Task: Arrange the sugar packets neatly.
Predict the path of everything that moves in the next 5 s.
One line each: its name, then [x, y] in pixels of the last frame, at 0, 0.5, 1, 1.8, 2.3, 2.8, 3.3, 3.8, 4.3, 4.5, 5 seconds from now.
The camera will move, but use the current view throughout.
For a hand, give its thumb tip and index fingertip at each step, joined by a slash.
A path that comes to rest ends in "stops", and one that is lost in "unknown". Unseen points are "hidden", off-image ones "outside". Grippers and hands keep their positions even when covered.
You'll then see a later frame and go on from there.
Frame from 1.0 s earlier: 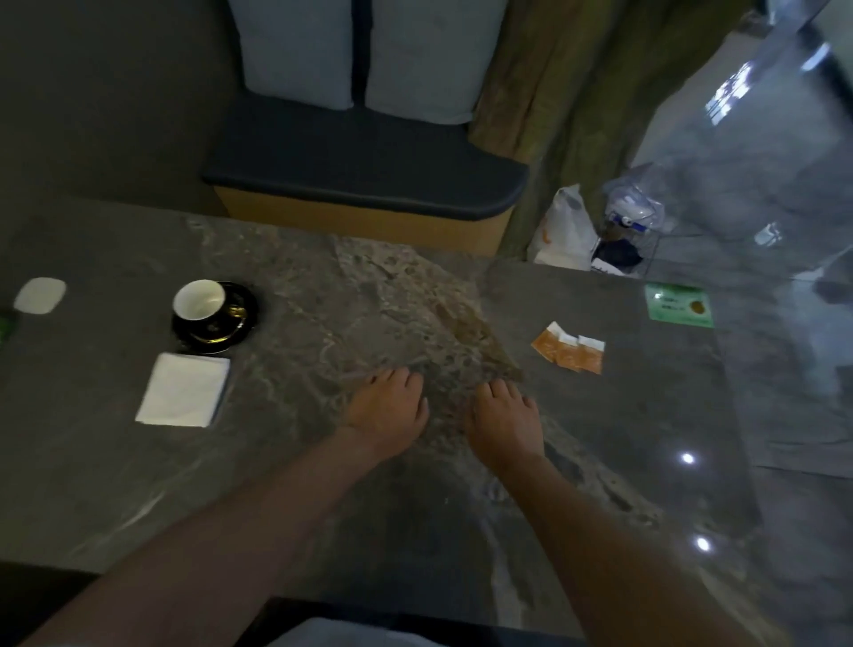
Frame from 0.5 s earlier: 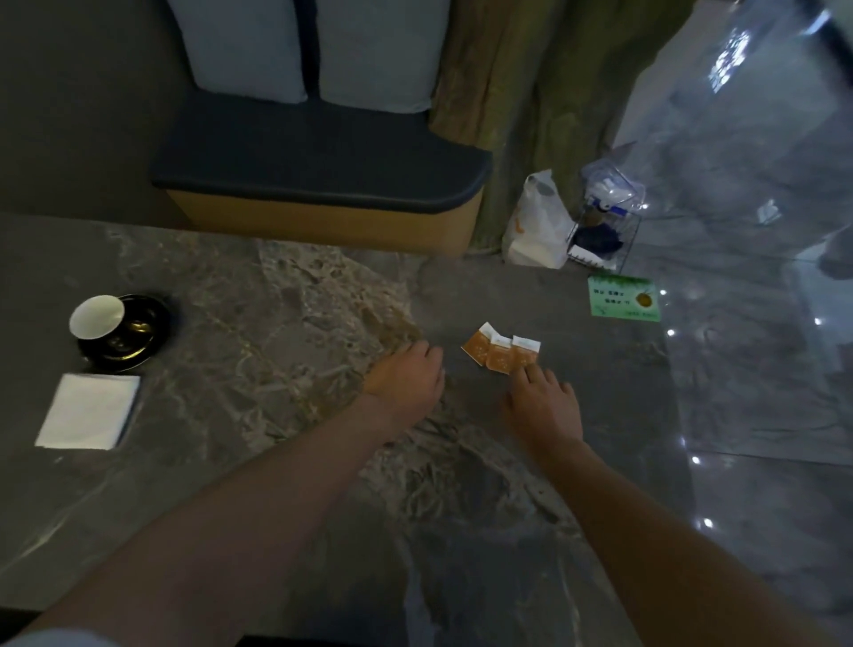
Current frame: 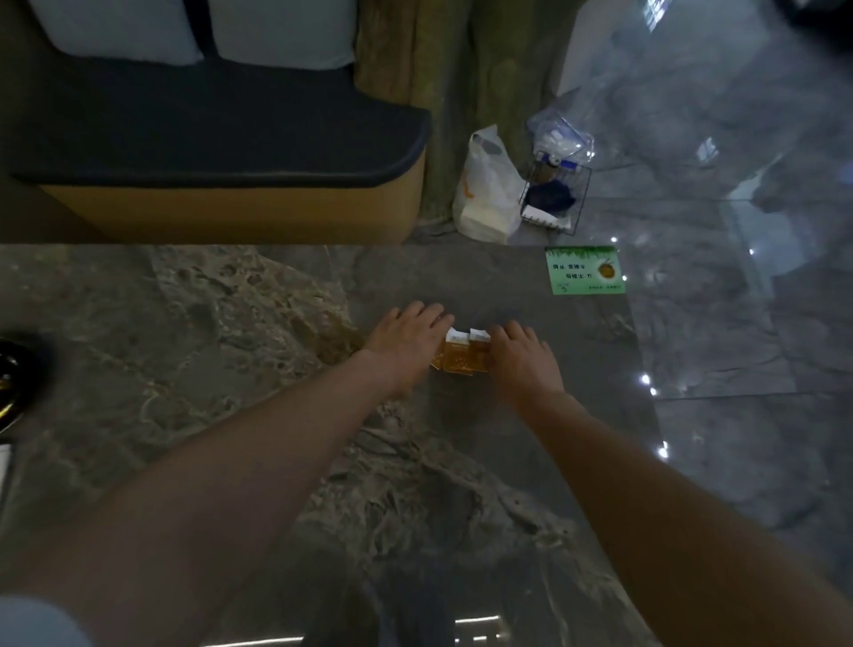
orange and white sugar packet: [439, 355] [437, 349] [419, 353] [419, 384] [396, 398] [356, 408] [220, 418] [100, 374] [92, 346] [89, 336] [82, 310]
orange and white sugar packet: [456, 351] [456, 351] [456, 351] [456, 351] [456, 351] [449, 371] [328, 368] [192, 340] [172, 314] [179, 314] [148, 303]
orange and white sugar packet: [478, 351] [483, 355] [483, 368] [436, 392] [418, 391] [382, 395] [254, 398] [133, 360] [139, 319] [142, 319] [124, 313]
left hand: [428, 344]/[447, 309] [430, 344]/[434, 322] [411, 352]/[414, 343] [425, 379]/[431, 381] [409, 370]/[410, 379] [370, 378]/[368, 385] [234, 380]/[238, 385] [119, 339]/[119, 349] [120, 301]/[126, 296] [125, 308]/[122, 287] [145, 361]/[109, 315]
right hand: [493, 357]/[490, 336] [480, 359]/[494, 333] [484, 371]/[493, 347] [446, 379]/[448, 377] [468, 357]/[466, 336] [450, 372]/[456, 350] [335, 361]/[340, 358] [195, 334]/[195, 318] [181, 307]/[177, 286] [188, 316]/[181, 284] [133, 357]/[127, 314]

